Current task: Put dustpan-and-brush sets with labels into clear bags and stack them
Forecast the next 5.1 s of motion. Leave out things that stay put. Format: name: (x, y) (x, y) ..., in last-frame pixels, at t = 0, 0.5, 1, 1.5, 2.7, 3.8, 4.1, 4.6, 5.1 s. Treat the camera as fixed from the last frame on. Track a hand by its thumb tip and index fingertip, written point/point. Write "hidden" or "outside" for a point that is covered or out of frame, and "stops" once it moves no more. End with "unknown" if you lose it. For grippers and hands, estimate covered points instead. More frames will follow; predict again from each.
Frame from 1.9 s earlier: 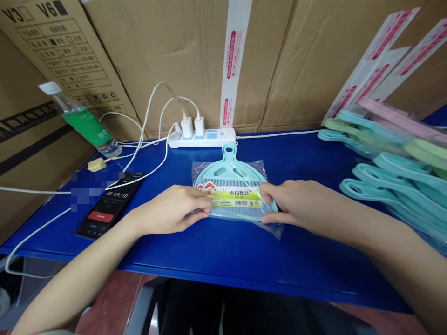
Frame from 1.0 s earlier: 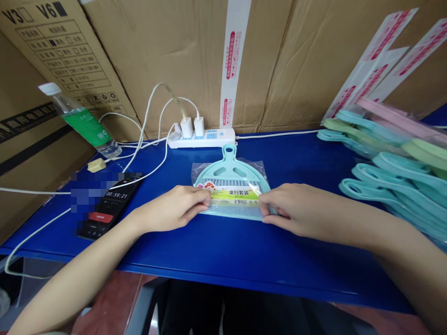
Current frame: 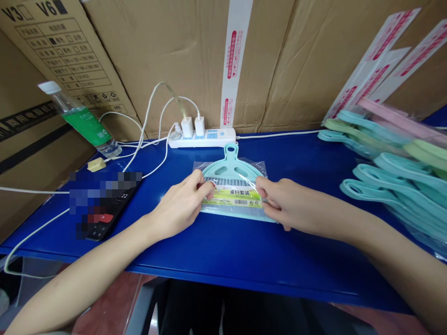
left hand: (196, 195)/(207, 198) (201, 199)/(222, 201) (197, 199)/(215, 200) (195, 197)/(206, 197) (205, 207)/(207, 190) (205, 207)/(221, 204) (205, 208)/(220, 205) (208, 204)/(218, 197) (215, 203)/(216, 199)
right hand: (266, 204)/(265, 203) (266, 208)/(267, 202) (271, 207)/(269, 204) (270, 205)/(265, 206) (259, 190)/(272, 202) (262, 191)/(265, 199) (231, 209)/(217, 201) (235, 209)/(223, 203) (239, 206)/(229, 207)

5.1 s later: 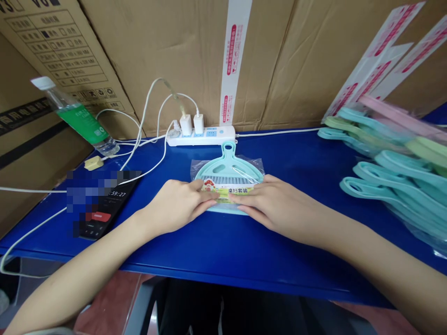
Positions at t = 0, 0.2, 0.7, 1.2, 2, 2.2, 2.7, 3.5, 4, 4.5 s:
left hand: (214, 201)/(216, 198) (213, 201)/(215, 198) (210, 200)/(212, 198) (210, 199)/(209, 199) (209, 199)/(212, 198) (209, 200)/(212, 198) (208, 200)/(212, 200) (206, 201)/(213, 198) (201, 199)/(217, 194) (200, 200)/(216, 195)
right hand: (238, 204)/(229, 205) (239, 204)/(231, 206) (244, 201)/(245, 213) (249, 200)/(268, 218) (253, 200)/(278, 219) (258, 201)/(285, 218) (262, 199)/(286, 217) (247, 186)/(251, 199) (238, 203)/(221, 200) (236, 205)/(220, 200)

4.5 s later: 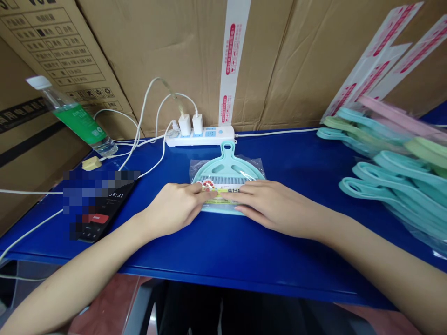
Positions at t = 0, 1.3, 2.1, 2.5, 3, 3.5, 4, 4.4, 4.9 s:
left hand: (199, 201)/(214, 196) (181, 190)/(191, 195) (184, 185)/(194, 186) (201, 190)/(204, 186) (210, 198)/(201, 200) (202, 190)/(207, 189) (206, 193)/(224, 194) stops
right hand: (235, 206)/(219, 201) (235, 207)/(216, 199) (237, 203)/(218, 198) (238, 202)/(226, 206) (233, 200)/(240, 203) (236, 195)/(245, 202) (235, 190)/(231, 193) (242, 196)/(228, 200) (248, 195)/(229, 200)

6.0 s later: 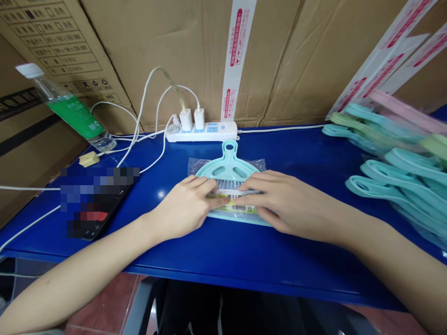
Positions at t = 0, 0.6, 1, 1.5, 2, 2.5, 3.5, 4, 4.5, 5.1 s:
right hand: (255, 201)/(232, 208) (256, 200)/(236, 208) (259, 199)/(235, 209) (260, 202)/(242, 213) (263, 201)/(247, 215) (270, 199)/(257, 217) (280, 202)/(258, 213) (285, 198)/(261, 212) (280, 196)/(266, 212) (262, 201)/(243, 213)

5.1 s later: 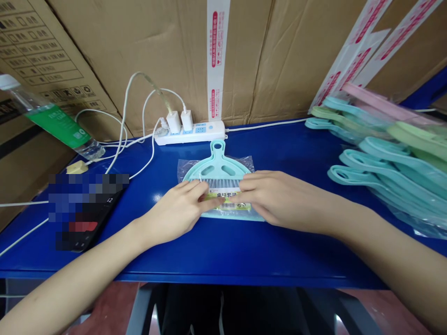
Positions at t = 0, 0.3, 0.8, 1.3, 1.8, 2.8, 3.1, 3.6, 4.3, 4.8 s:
left hand: (201, 202)/(221, 201) (199, 201)/(217, 201) (187, 194)/(212, 197) (172, 191)/(195, 197) (169, 191)/(187, 200) (186, 203)/(190, 202) (181, 206)/(193, 200) (162, 196)/(191, 199) (177, 185)/(183, 193) (183, 179)/(176, 186)
right hand: (249, 198)/(233, 211) (248, 200)/(230, 210) (250, 201)/(231, 209) (250, 200)/(230, 208) (248, 198)/(230, 206) (218, 207)/(204, 202) (220, 208)/(205, 203) (230, 210)/(216, 205) (241, 195)/(240, 191) (250, 177)/(254, 177)

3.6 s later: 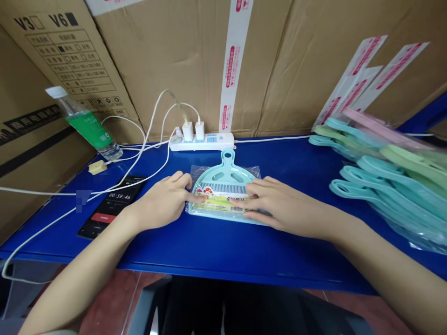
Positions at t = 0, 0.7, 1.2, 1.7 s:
left hand: (179, 195)/(203, 200) (194, 186)/(197, 194) (199, 181)/(191, 187) (184, 176)/(183, 184)
right hand: (241, 211)/(226, 206) (251, 198)/(249, 196) (259, 183)/(263, 184) (261, 182)/(275, 197)

